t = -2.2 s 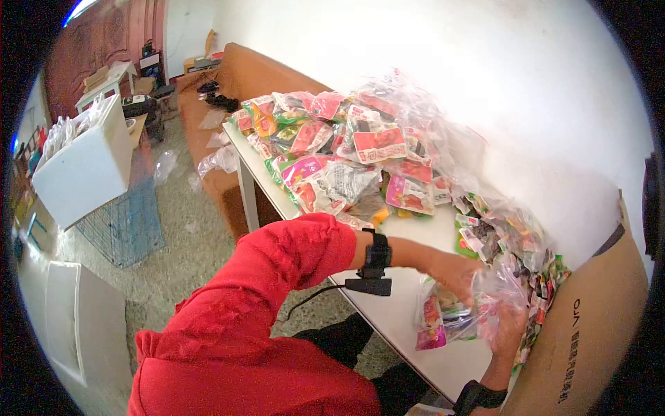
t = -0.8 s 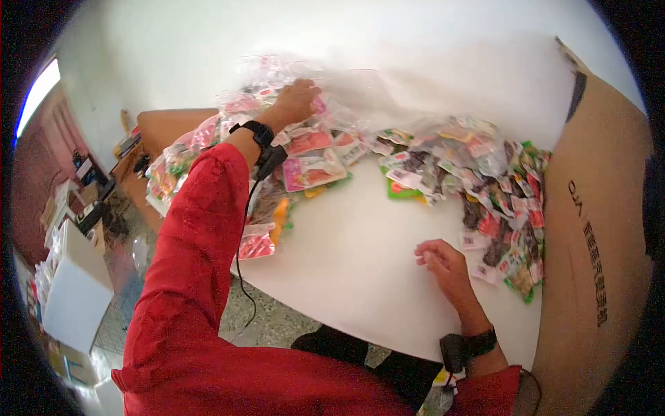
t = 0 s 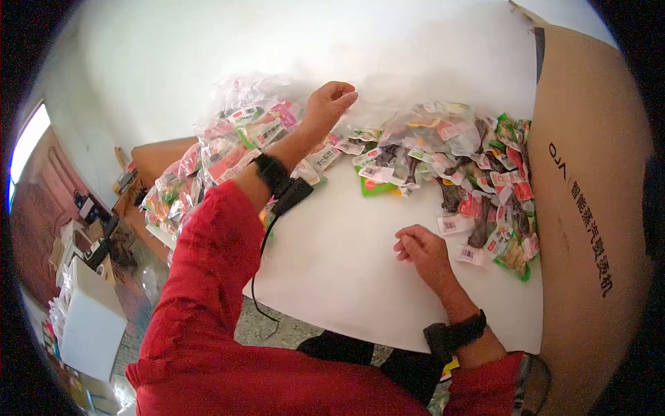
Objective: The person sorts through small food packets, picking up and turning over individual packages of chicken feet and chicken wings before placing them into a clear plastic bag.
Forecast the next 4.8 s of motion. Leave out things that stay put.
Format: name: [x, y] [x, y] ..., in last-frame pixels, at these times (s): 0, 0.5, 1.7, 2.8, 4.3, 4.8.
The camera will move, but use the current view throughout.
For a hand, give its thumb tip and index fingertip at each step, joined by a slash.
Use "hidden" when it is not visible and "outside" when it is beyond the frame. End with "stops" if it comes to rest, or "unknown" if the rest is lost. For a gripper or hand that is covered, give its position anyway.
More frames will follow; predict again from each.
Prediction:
clear plastic zip bag: [359, 112] [408, 202] [354, 253] [388, 253] [363, 284] [366, 286]
empty clear plastic bag: [364, 104] [421, 164] [372, 85] [420, 117] stops
left hand: [354, 97]/[353, 94] [394, 161]/[396, 160] [351, 89]/[328, 64] [387, 227]/[390, 218] [398, 225]/[399, 222] [396, 230]/[404, 228]
right hand: [405, 237]/[399, 237] [447, 218]/[442, 207] [412, 259]/[408, 261] [443, 223]/[439, 214] [444, 214]/[422, 223] [426, 235]/[426, 243]

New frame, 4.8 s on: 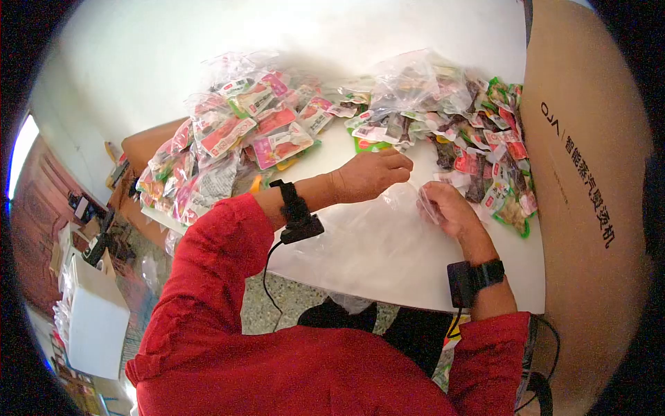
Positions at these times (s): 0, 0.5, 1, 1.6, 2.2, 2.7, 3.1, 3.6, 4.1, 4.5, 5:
clear plastic zip bag: [366, 241] [353, 252] [384, 246] [390, 236] [393, 236] [394, 240] [386, 254] [376, 245] [370, 249] stops
green and white chicken feet packet: [507, 207] [507, 207] [507, 207] [507, 207] [507, 207] [492, 205] [495, 202] [421, 189] [422, 184] [426, 193] [426, 190]
left hand: [393, 182]/[401, 179] [404, 193]/[404, 190] [414, 182]/[412, 183] [406, 175]/[405, 174] [409, 176]/[408, 179] [410, 182]/[409, 182] [413, 194]/[414, 194] [410, 160]/[420, 166] [412, 172]/[421, 172] [417, 181]/[427, 179] [419, 177]/[430, 172]
right hand: [424, 188]/[424, 196] [415, 206]/[415, 215] [423, 187]/[421, 182] [425, 188]/[425, 193] [526, 180]/[529, 176] [484, 231]/[495, 193] [482, 224]/[495, 182] [421, 168]/[428, 149] [441, 165]/[440, 171] [449, 163]/[444, 176] [454, 159]/[444, 169]

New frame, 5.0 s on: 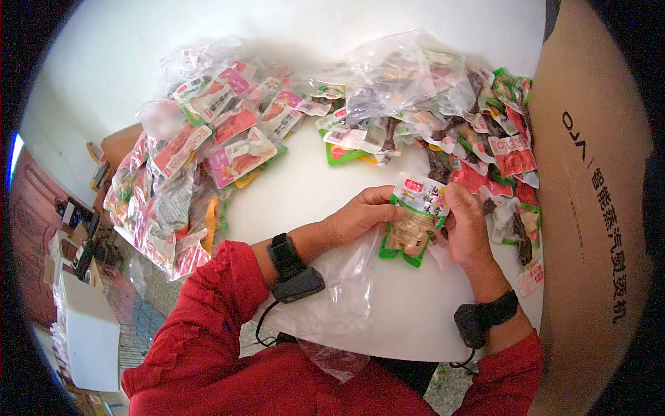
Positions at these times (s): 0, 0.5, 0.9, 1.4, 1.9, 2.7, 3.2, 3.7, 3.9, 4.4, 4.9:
green and white chicken feet packet: [414, 218] [415, 219] [412, 221] [416, 217] [416, 218] [418, 219] [414, 205] [413, 206] [413, 211] [413, 203] [418, 196]
left hand: [404, 212]/[419, 202] [402, 216]/[416, 206] [401, 215]/[416, 205] [406, 209]/[418, 204] [407, 209]/[419, 206] [407, 213]/[421, 207] [399, 194]/[414, 189] [399, 197]/[415, 191] [406, 208]/[416, 202] [400, 190]/[406, 180] [399, 186]/[405, 189]
right hand: [452, 186]/[438, 196] [449, 189]/[436, 195] [451, 187]/[439, 195] [455, 185]/[441, 190] [452, 187]/[439, 189] [451, 188]/[438, 188] [448, 187]/[437, 190] [440, 193]/[439, 205] [438, 195]/[436, 201] [409, 220]/[421, 187] [428, 204]/[424, 187]

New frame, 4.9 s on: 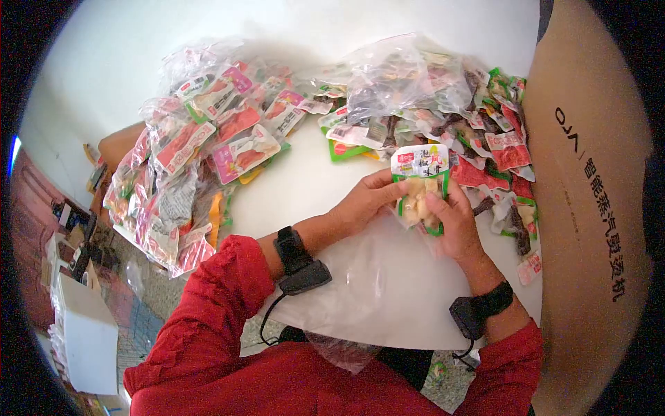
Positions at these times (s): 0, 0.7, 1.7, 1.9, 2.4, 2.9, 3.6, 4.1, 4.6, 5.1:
green and white chicken feet packet: [420, 188] [408, 210] [407, 211] [407, 211] [407, 212] [408, 214] stops
left hand: [402, 178]/[408, 181] [401, 181]/[413, 189] [401, 184]/[411, 186] [403, 185]/[411, 187] [398, 180]/[410, 185] [399, 185]/[411, 188] [406, 201]/[411, 193] stops
right hand: [430, 194]/[425, 179] [436, 188]/[424, 190] [427, 194]/[422, 187] [426, 194]/[422, 186] [428, 198]/[421, 188] [427, 197]/[422, 190] [424, 197]/[422, 192] [425, 195]/[424, 195] [431, 194]/[426, 181] [428, 197]/[426, 175]

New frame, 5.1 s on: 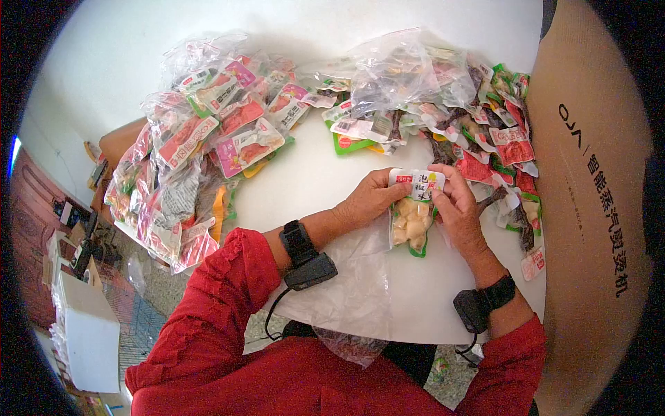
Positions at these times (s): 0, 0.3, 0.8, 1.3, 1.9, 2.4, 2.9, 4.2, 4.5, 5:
clear plastic zip bag: [350, 285] [350, 285] [351, 286] [350, 285] [350, 285] [352, 283] [398, 280] [389, 283] [396, 278] [391, 281]
green and white chicken feet packet: [414, 211] [416, 214] [417, 215] [417, 213] [417, 213] [427, 203] [459, 165] [394, 270] stops
green and white chicken wing packet: [527, 210] [527, 210] [527, 210] [527, 210] [527, 210] [527, 210] [527, 210] [527, 210] [527, 210] [511, 205]
left hand: [411, 189]/[418, 185] [412, 191]/[419, 186] [412, 192]/[419, 188] [408, 180]/[420, 189] [407, 180]/[414, 192] [402, 175]/[412, 179] [414, 212]/[415, 207] [420, 185]/[416, 180] [416, 189]/[413, 185] [419, 196]/[416, 195]
right hand: [434, 190]/[432, 168] [427, 193]/[429, 173] [433, 190]/[430, 178] [441, 187]/[432, 173] [440, 187]/[432, 175] [447, 180]/[445, 175] [489, 160]/[488, 149] [420, 235]/[408, 230] [459, 184]/[460, 174] [529, 200]/[523, 190]

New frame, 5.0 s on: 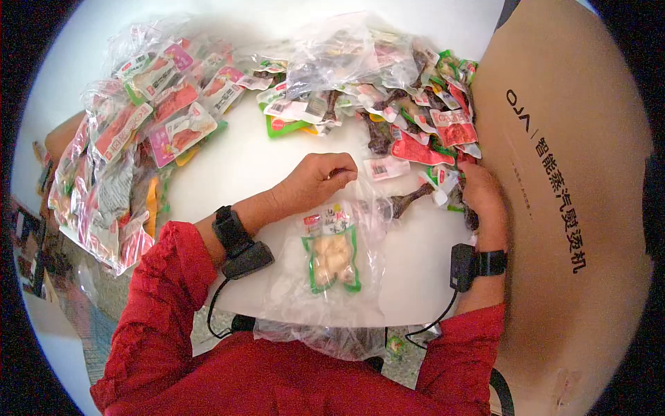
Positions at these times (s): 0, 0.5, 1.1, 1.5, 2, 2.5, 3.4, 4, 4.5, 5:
clear plastic zip bag: [330, 265] [328, 267] [321, 274] [318, 278] stops
green and white chicken wing packet: [453, 185] [453, 146] [364, 156] [365, 161] [361, 178] [353, 185] [359, 174] stops
left hand: [354, 177]/[351, 176] [352, 165]/[354, 178] [357, 176]/[364, 168] [356, 180]/[367, 171] [349, 169]/[358, 169] [349, 168]/[359, 168] [341, 162]/[351, 162] [341, 156]/[354, 161] [338, 149]/[357, 162] [337, 146]/[359, 160]
right hand: [472, 180]/[465, 171] [472, 144]/[473, 139] [396, 158]/[393, 157] [396, 157]/[384, 154] [382, 169]/[372, 164] [370, 179]/[363, 175] [379, 168]/[368, 163] [376, 173]/[366, 166] [385, 166]/[374, 156] [384, 167]/[373, 157]

